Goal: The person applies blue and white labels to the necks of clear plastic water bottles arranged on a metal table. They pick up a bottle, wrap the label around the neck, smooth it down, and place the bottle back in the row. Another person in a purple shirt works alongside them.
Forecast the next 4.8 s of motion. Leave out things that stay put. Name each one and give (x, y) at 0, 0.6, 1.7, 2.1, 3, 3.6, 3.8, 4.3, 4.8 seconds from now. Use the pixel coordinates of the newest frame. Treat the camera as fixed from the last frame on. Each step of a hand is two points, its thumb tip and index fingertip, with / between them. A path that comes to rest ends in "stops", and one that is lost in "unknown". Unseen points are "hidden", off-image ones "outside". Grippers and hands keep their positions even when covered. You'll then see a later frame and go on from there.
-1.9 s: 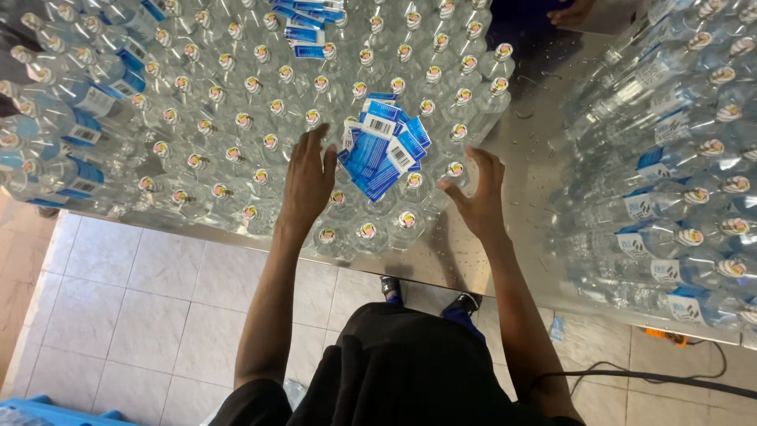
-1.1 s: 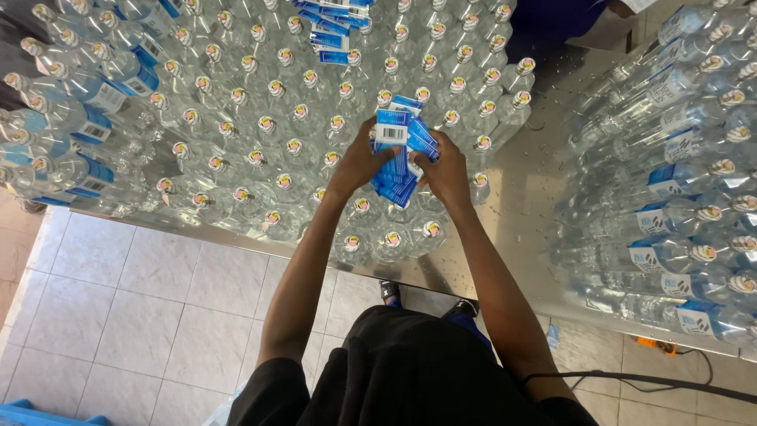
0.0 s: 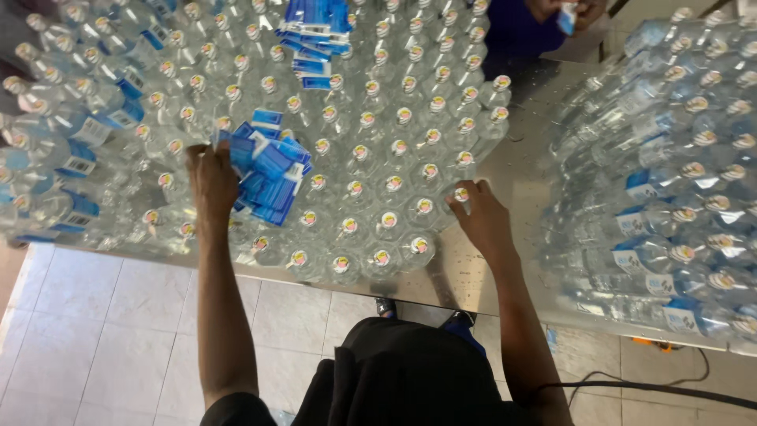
clear plastic water bottle: (457, 206) (526, 247) (569, 250) stops
blue and white sleeve label: (234, 148) (354, 194) (683, 300) (646, 274) (587, 262) (598, 287) (602, 289) (605, 290) (593, 247)
left hand: (224, 147)/(222, 156) (358, 194)/(346, 205) (677, 279)/(663, 244) (632, 261)/(629, 255) (581, 226)/(567, 250) (580, 254)/(592, 250) (605, 275)/(609, 270) (585, 263)/(581, 261) (591, 212)/(585, 208)
right hand: (447, 199)/(457, 190) (533, 237)/(541, 224) (703, 311)/(689, 298) (699, 274)/(673, 265) (595, 273)/(616, 249) (603, 277)/(603, 272) (601, 283)/(603, 280) (626, 279)/(611, 284) (627, 243)/(615, 244)

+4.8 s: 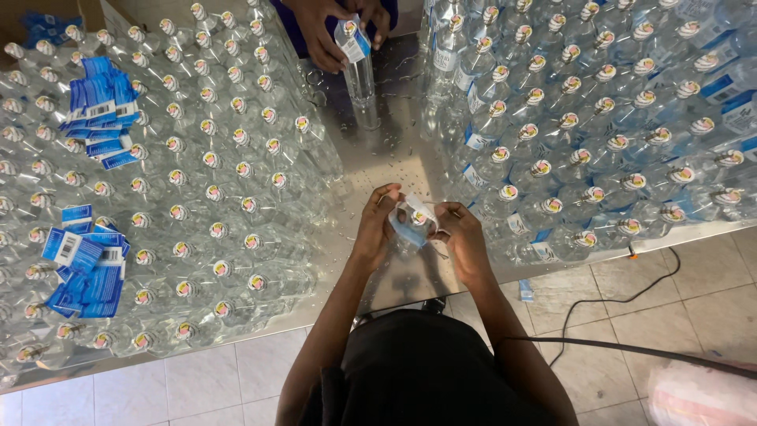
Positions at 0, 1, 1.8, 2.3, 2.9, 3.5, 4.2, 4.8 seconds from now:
clear plastic water bottle: (415, 228) (416, 227) (418, 226) (407, 243) (387, 242) (396, 235) stops
blue and white sleeve label: (414, 222) (414, 231) (416, 233) (402, 249) (375, 249) (391, 244) stops
left hand: (394, 192)/(399, 186) (403, 207)/(416, 200) (403, 204)/(420, 198) (394, 284)/(388, 254) (362, 242)/(371, 222) (367, 241)/(373, 221) (381, 253)/(373, 219) (370, 245)/(373, 222)
right hand: (439, 208)/(435, 211) (428, 230)/(425, 212) (425, 246)/(441, 214) (391, 248)/(409, 216) (394, 242)/(378, 242) (411, 223)/(401, 214) (412, 237)/(401, 215) (414, 231)/(406, 217)

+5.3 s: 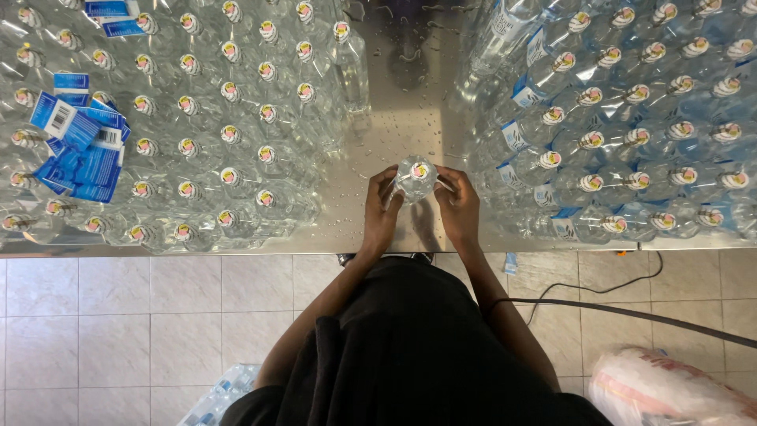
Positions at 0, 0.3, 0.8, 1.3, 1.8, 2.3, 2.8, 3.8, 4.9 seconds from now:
clear plastic water bottle: (416, 179) (416, 179) (416, 179) (412, 176) (435, 167) (443, 192) (514, 211) (563, 226) (563, 226)
blue and white sleeve label: (415, 185) (415, 185) (414, 185) (408, 181) (431, 166) (440, 192) (507, 211) (557, 227) (557, 227)
clear plastic water bottle: (311, 112) (311, 112) (311, 112) (311, 112) (311, 112) (311, 112) (311, 112) (288, 119) (367, 180)
blue and white sleeve label: hidden hidden hidden hidden hidden hidden hidden (1, 135) (348, 189)
left hand: (402, 192)/(396, 174) (393, 190)/(393, 177) (392, 181)/(394, 175) (386, 179)/(384, 175) (412, 162)/(411, 158) (424, 184)/(423, 180) (417, 231)/(417, 228) (48, 178)/(22, 155) (341, 187)/(341, 172)
right hand: (437, 184)/(439, 169) (440, 185)/(441, 171) (440, 184)/(441, 170) (437, 171)/(437, 156) (436, 149)/(437, 140) (460, 182)/(462, 174) (529, 202)/(545, 191) (275, 141)/(287, 89) (366, 152)/(378, 165)

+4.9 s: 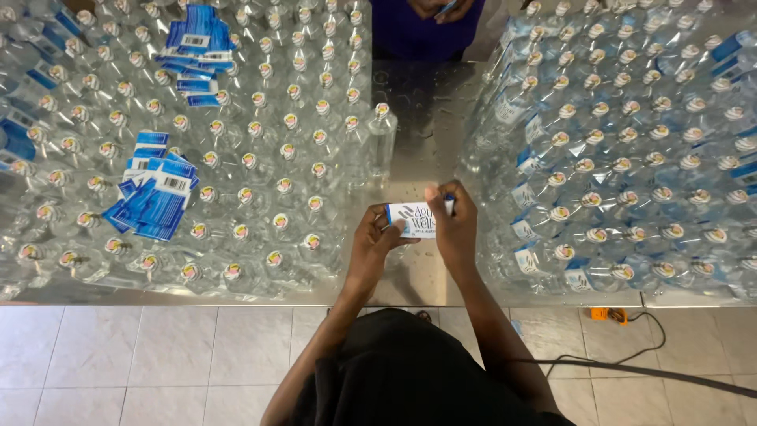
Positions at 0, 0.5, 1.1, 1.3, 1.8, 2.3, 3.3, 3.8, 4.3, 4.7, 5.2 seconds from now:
blue and white sleeve label: (418, 219) (410, 229) (401, 241) (396, 244) (405, 275) (414, 275) (444, 331) (420, 349) (425, 330) (446, 254) (435, 182)
left hand: (400, 223)/(397, 211) (432, 218)/(436, 252) (389, 203)/(378, 238) (380, 203)/(373, 238) (370, 228)/(407, 240) (432, 284)/(428, 270) (429, 322)/(431, 310) (412, 351)/(415, 331) (422, 311)/(427, 306) (453, 250)/(429, 269) (436, 188)/(418, 201)
right hand: (426, 193)/(432, 205) (438, 228)/(448, 250) (400, 261)/(409, 238) (387, 265)/(397, 238) (409, 269)/(419, 265) (423, 286)/(428, 286) (446, 325)/(450, 336) (437, 337)/(436, 346) (444, 322)/(452, 334) (451, 283)/(452, 278) (433, 215)/(437, 211)

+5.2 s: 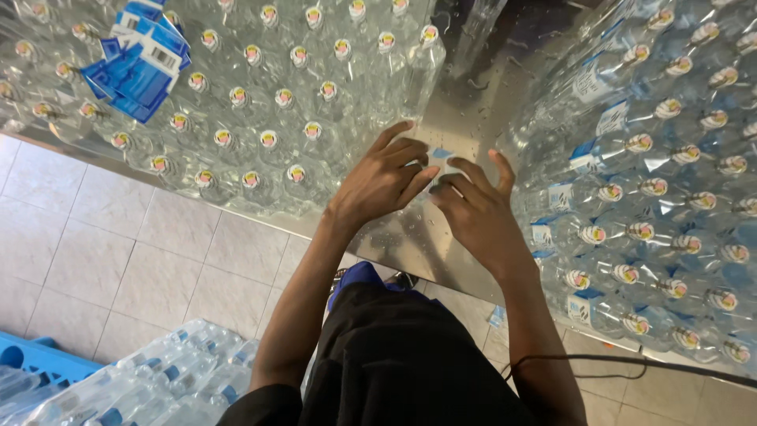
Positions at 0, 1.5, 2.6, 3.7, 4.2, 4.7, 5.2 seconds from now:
clear plastic water bottle: (431, 180) (417, 189) (415, 195) (440, 184) (439, 175) (436, 170) (444, 179)
blue and white sleeve label: (438, 163) (412, 188) (416, 186) (440, 175) (435, 179) (433, 178) (440, 188)
left hand: (440, 170)/(417, 176) (398, 157)/(414, 153) (390, 159)/(418, 156) (422, 159)/(429, 151) (424, 162)/(427, 156) (414, 157)/(417, 158) (421, 166)/(427, 164)
right hand: (428, 199)/(434, 195) (438, 181)/(438, 167) (408, 199)/(441, 169) (436, 193)/(465, 167) (433, 190)/(462, 170) (459, 181)/(485, 160) (454, 175)/(462, 154)

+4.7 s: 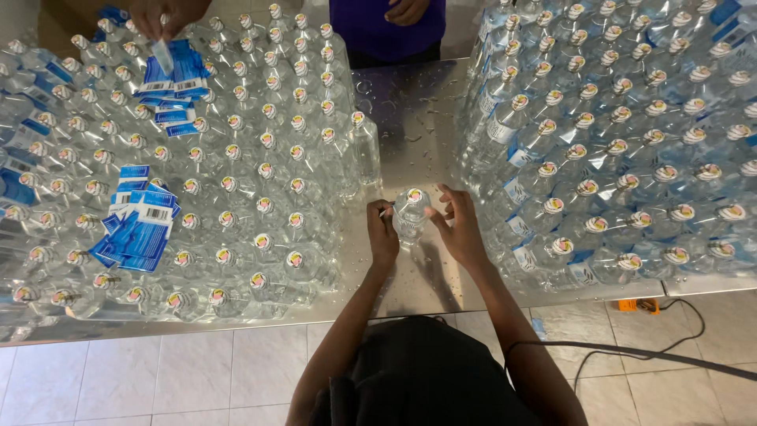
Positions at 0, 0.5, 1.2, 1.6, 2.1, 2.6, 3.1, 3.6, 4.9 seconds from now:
clear plastic water bottle: (410, 213) (421, 221) (493, 171) hidden hidden hidden hidden hidden hidden
blue and white sleeve label: (409, 218) (418, 223) (490, 172) hidden hidden hidden hidden hidden hidden
clear plastic water bottle: (364, 149) (364, 149) (364, 149) (364, 149) (382, 150) (393, 225) (392, 232) stops
blue and white sleeve label: hidden hidden hidden hidden hidden (123, 231) (93, 245) (297, 229) (426, 252)
left hand: (386, 208)/(389, 208) (395, 212)/(399, 209) (378, 310)/(381, 301) (263, 305)/(277, 298) (101, 293)/(93, 268) (134, 270)/(138, 249) (82, 254)/(79, 245) (282, 238)/(271, 245) (422, 245)/(412, 234)
right hand: (429, 210)/(442, 185) (424, 208)/(423, 189) (509, 157)/(501, 144) (403, 192)/(400, 150) (354, 172)/(380, 138) (368, 237)/(398, 205) (368, 245)/(397, 217) (399, 233)/(402, 187) (439, 232)/(439, 234)

